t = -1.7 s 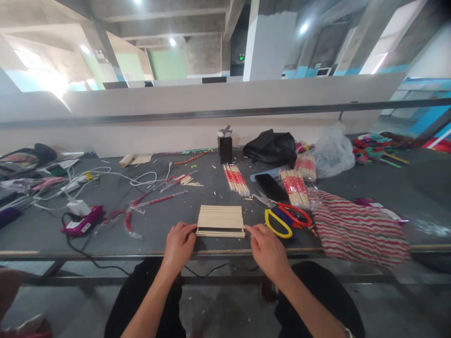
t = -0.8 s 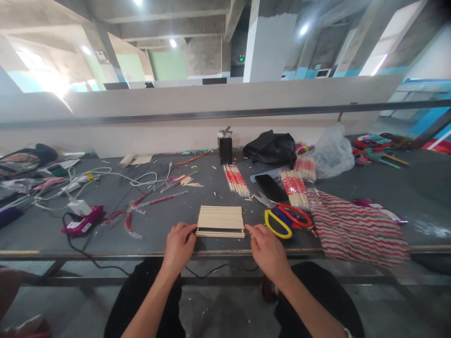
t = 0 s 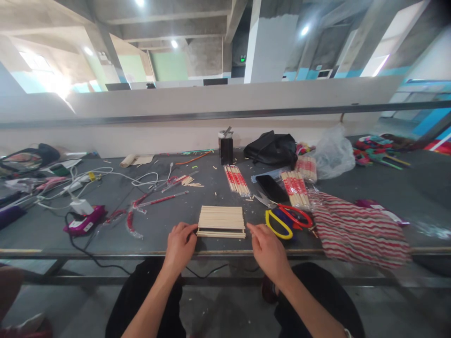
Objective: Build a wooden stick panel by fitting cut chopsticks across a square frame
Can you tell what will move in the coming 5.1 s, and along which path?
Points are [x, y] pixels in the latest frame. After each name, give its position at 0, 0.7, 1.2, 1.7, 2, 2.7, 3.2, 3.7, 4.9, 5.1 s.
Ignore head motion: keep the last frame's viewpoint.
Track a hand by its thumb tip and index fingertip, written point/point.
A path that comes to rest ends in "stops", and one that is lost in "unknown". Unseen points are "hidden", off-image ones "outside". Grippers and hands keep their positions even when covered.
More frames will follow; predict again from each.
single cut wooden chopstick: hidden hidden hidden hidden hidden hidden hidden hidden [232, 221] [242, 226]
left hand: [191, 234]/[200, 227] [185, 193]/[198, 188] unknown
right hand: [255, 234]/[244, 224] [255, 201]/[250, 192] [250, 199]/[246, 190] [247, 198]/[245, 190] [245, 198]/[245, 189] [262, 208]/[268, 192] [259, 216]/[255, 212] [248, 216]/[245, 216] [254, 212]/[253, 217] [254, 220]/[253, 225]

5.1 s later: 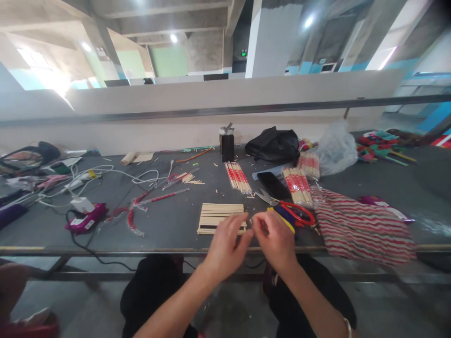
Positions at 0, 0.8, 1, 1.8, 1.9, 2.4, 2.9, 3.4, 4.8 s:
scissors with red and yellow handles: [283, 209] [283, 209] [283, 211] [276, 299] [278, 302] [277, 308] [279, 310] [280, 311] [277, 312]
single cut wooden chopstick: [243, 223] [234, 299] [218, 302] [226, 303] [227, 307] [232, 306] [239, 308] [241, 306] [242, 310]
left hand: [248, 230]/[250, 214] [238, 257]/[240, 272] [227, 262]/[232, 271] [245, 282]/[252, 279] [247, 287]/[253, 283] [249, 299]/[260, 302] [253, 317]/[259, 305] [251, 316]/[259, 307] [253, 323]/[258, 307]
right hand: [256, 217]/[254, 222] [261, 245]/[260, 253] [276, 223]/[283, 227] [276, 313]/[266, 282] [276, 315]/[267, 287] [276, 322]/[268, 295] [279, 330]/[267, 300] [277, 331]/[268, 301] [270, 327]/[262, 295]

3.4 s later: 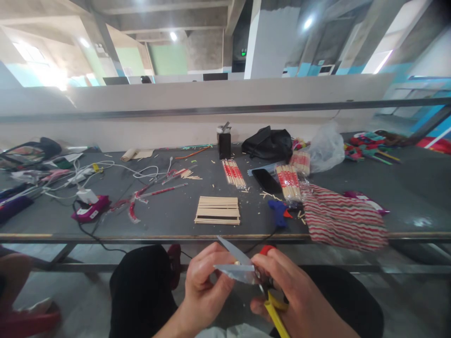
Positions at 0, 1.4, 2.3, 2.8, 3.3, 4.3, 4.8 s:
scissors with red and yellow handles: [263, 281] [260, 282] [260, 281] [261, 283] [261, 283] [265, 254] [263, 207]
single cut wooden chopstick: [228, 269] [229, 273] [229, 272] [230, 272] [230, 274] [218, 256] [204, 209]
left hand: [235, 276]/[242, 269] [237, 281]/[241, 270] [237, 285]/[243, 272] [240, 287]/[246, 272] [239, 288]/[244, 275] [242, 257]/[248, 258] [199, 209]/[204, 211]
right hand: [259, 294]/[251, 268] [253, 291]/[247, 264] [255, 292]/[248, 263] [256, 294]/[247, 264] [256, 293]/[247, 264] [249, 251]/[249, 238] [257, 206]/[259, 198]

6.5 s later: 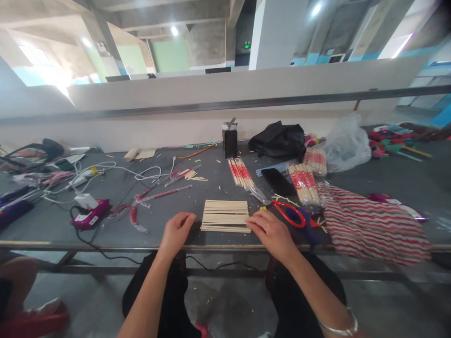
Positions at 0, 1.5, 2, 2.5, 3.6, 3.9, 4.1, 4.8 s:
single cut wooden chopstick: [225, 226] [226, 224] [226, 223] [225, 223] [249, 288] [250, 296] [251, 302] [229, 279]
left hand: [195, 215]/[197, 217] [200, 218]/[199, 231] [200, 219]/[200, 230] [200, 217]/[198, 231] [215, 286]/[211, 293] [219, 295]/[210, 284] [213, 297]/[207, 272] [242, 274]/[249, 269]
right hand: [249, 222]/[245, 223] [262, 231]/[252, 226] [261, 231]/[250, 226] [260, 231]/[249, 226] [287, 274]/[296, 298] unknown

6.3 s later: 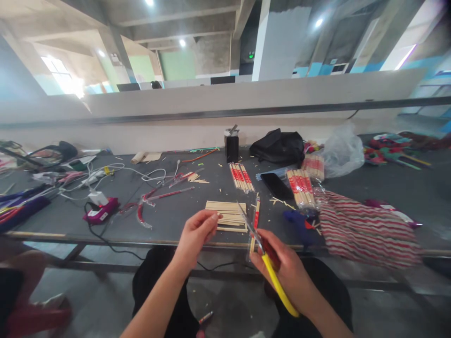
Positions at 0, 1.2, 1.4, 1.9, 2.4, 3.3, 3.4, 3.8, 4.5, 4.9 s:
scissors with red and yellow handles: [265, 255] [269, 280] [270, 280] [275, 272] [271, 281] [273, 285] [274, 286] [278, 270] [281, 207] [285, 210]
single cut wooden chopstick: [209, 223] [228, 266] [230, 266] [227, 254] [229, 266] [234, 270] [234, 269] [233, 261] [206, 216] [209, 215]
left hand: [217, 215]/[220, 218] [247, 266]/[254, 265] [250, 267]/[258, 267] [242, 256]/[248, 257] [247, 269]/[252, 272] [253, 271]/[250, 285] [251, 272]/[249, 285] [246, 264]/[251, 270] [218, 217]/[222, 219] [220, 216]/[226, 212]
right hand: [252, 253]/[252, 234] [259, 288]/[252, 258] [268, 280]/[253, 255] [267, 270]/[258, 252] [267, 281]/[253, 260] [275, 285]/[255, 263] [279, 285]/[256, 262] [274, 262]/[265, 247] [272, 204]/[273, 199] [242, 229]/[242, 225]

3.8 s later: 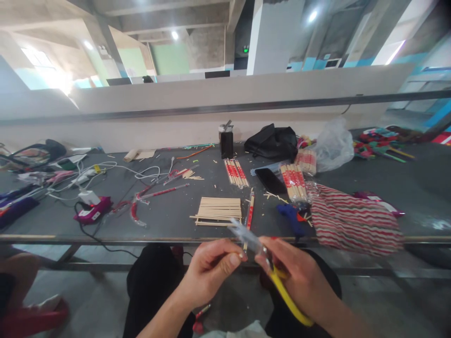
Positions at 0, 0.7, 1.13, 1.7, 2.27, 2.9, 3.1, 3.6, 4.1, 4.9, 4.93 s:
scissors with red and yellow handles: [270, 262] [273, 201] [277, 205] stops
single cut wooden chopstick: [225, 255] [200, 213] [203, 212] [214, 215] [217, 216] hidden hidden hidden hidden hidden hidden
left hand: [238, 257]/[243, 264] [212, 213]/[216, 215] [214, 212]/[220, 208] [221, 221]/[228, 208] [191, 216]/[197, 213] [193, 221]/[204, 212] [189, 223]/[201, 212] [197, 216]/[201, 209] [200, 206]/[202, 203] [198, 198]/[201, 201] [197, 196]/[200, 199]
right hand: [266, 255]/[257, 241] [265, 199]/[266, 194] [235, 224]/[235, 221] [241, 215]/[239, 216] [238, 215]/[236, 216] [225, 224]/[227, 225] [224, 224]/[227, 224] [218, 220]/[214, 199] [217, 212]/[218, 206] [212, 213]/[212, 208] [212, 213]/[212, 208]

